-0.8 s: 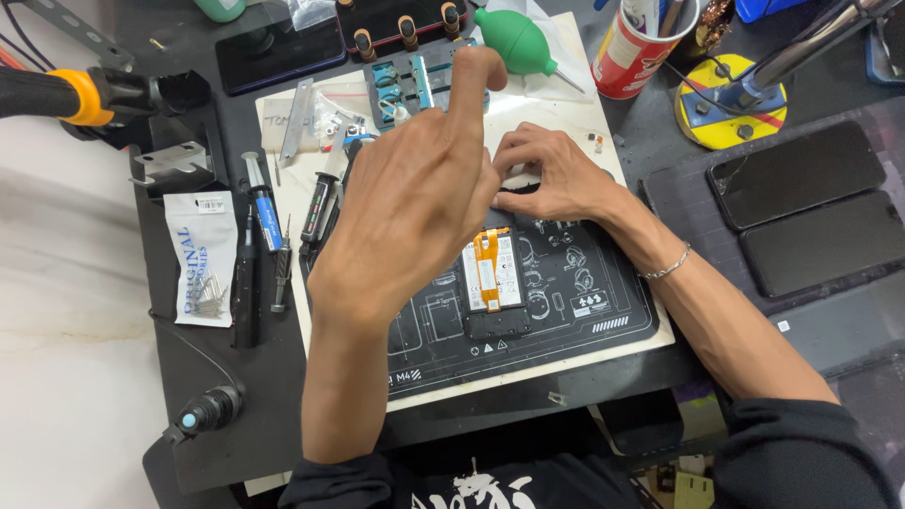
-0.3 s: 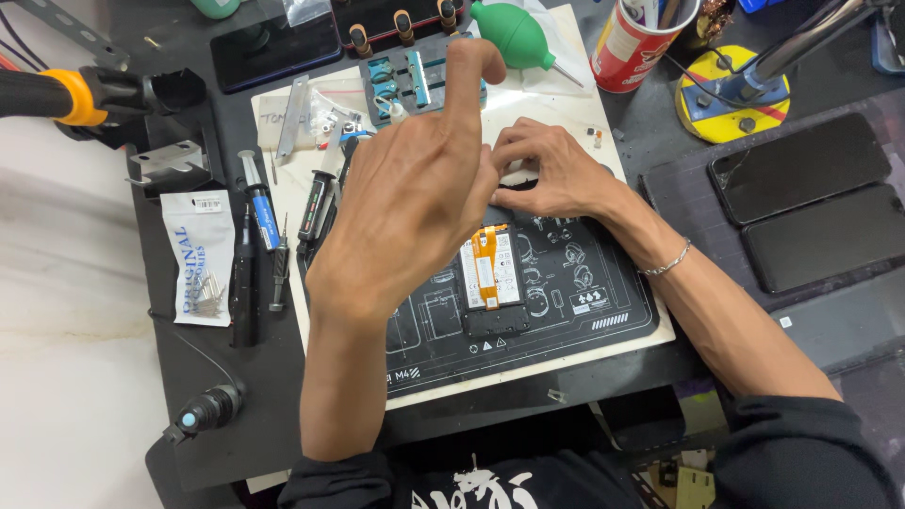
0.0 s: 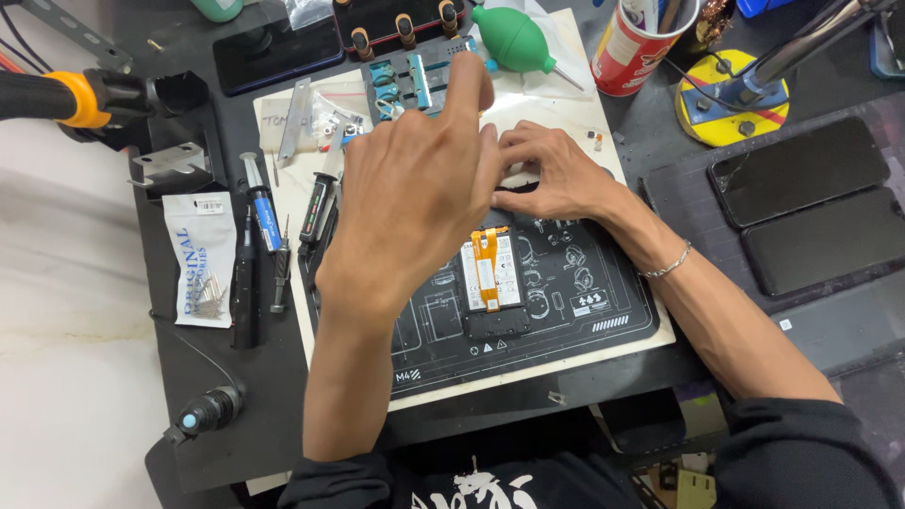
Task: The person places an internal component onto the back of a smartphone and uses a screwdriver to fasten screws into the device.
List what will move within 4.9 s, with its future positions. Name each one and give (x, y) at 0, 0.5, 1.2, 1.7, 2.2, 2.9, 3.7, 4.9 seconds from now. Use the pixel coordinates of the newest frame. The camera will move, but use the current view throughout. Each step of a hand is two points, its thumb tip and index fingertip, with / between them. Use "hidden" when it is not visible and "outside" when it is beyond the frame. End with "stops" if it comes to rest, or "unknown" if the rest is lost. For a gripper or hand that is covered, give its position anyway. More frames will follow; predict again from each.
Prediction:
left hand: (488, 129)/(471, 98) (481, 156)/(480, 77) (478, 149)/(480, 77) (482, 154)/(482, 75) (480, 154)/(483, 84) (472, 154)/(468, 107) (463, 121)/(444, 79) (452, 120)/(434, 86)
right hand: (496, 199)/(490, 173) (501, 199)/(494, 175) (503, 201)/(494, 176) (500, 201)/(493, 177) (499, 199)/(494, 175) (498, 200)/(497, 184) (516, 151)/(495, 140) (495, 170)/(497, 160)

